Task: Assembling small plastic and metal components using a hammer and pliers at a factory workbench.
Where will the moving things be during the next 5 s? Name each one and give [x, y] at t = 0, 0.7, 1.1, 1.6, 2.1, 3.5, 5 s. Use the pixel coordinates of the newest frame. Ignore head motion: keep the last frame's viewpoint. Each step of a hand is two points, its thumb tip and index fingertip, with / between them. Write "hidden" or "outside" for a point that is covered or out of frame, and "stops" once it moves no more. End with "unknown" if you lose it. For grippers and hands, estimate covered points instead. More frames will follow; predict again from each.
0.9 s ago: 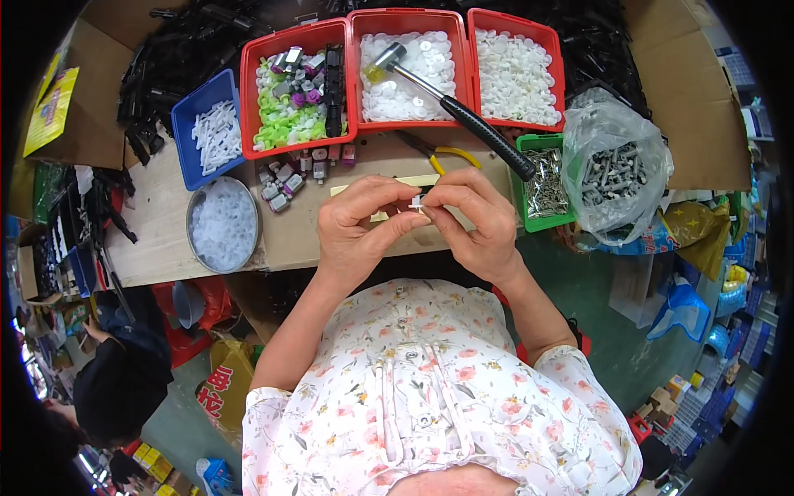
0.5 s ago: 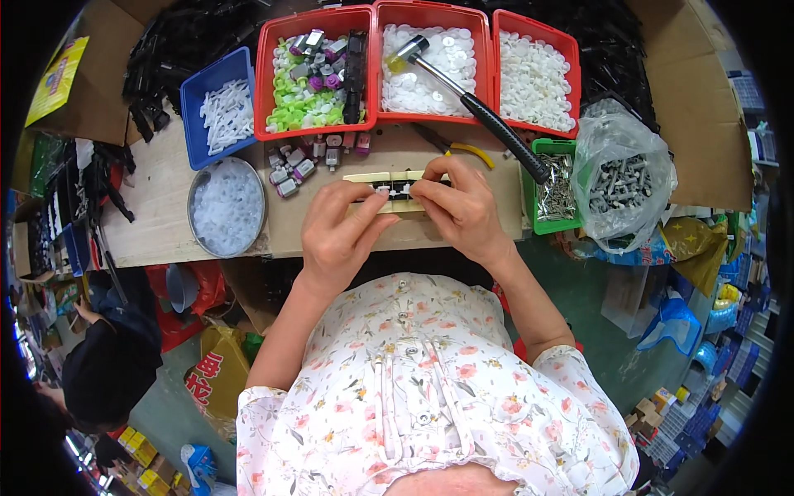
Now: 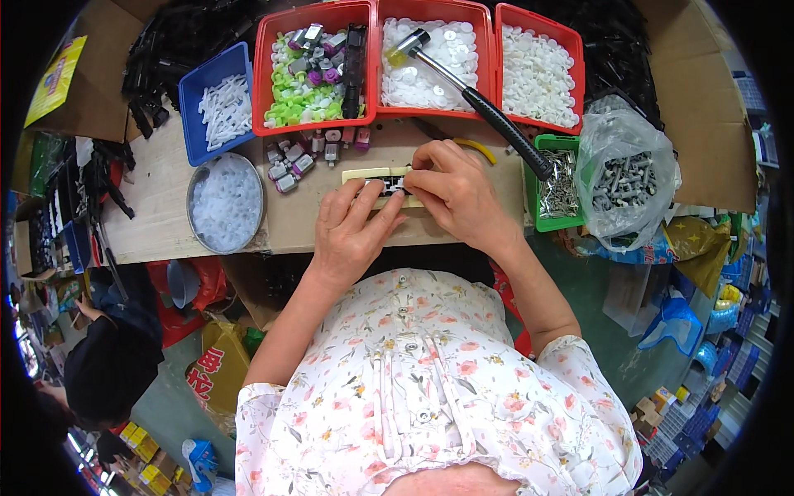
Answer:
left hand: [395, 220]/[396, 197] [396, 219]/[402, 196] [395, 219]/[402, 196] [397, 219]/[403, 198] [396, 218]/[402, 199] [344, 187]/[342, 164] [210, 186]/[208, 166]
right hand: [416, 192]/[413, 183] [423, 197]/[411, 180] [425, 190]/[410, 178] [419, 193]/[412, 180] [419, 195]/[414, 173] [608, 181]/[614, 163] [592, 151]/[595, 126]

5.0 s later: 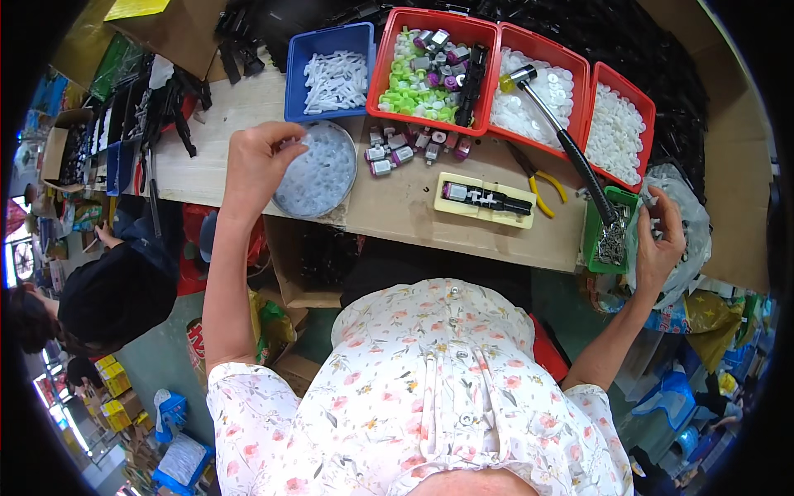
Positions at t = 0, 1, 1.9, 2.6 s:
grey plunger-shaped part: hidden [532, 201] [478, 201] [489, 213]
small translucent white plastic cap: [301, 139] [364, 165] [462, 195] [473, 205]
left hand: [295, 147]/[299, 128] [350, 163]/[351, 156] [449, 191]/[453, 182] [467, 204]/[472, 191]
right hand: [645, 209]/[652, 187] [536, 212]/[538, 187] [493, 218]/[493, 197] [497, 235]/[503, 210]

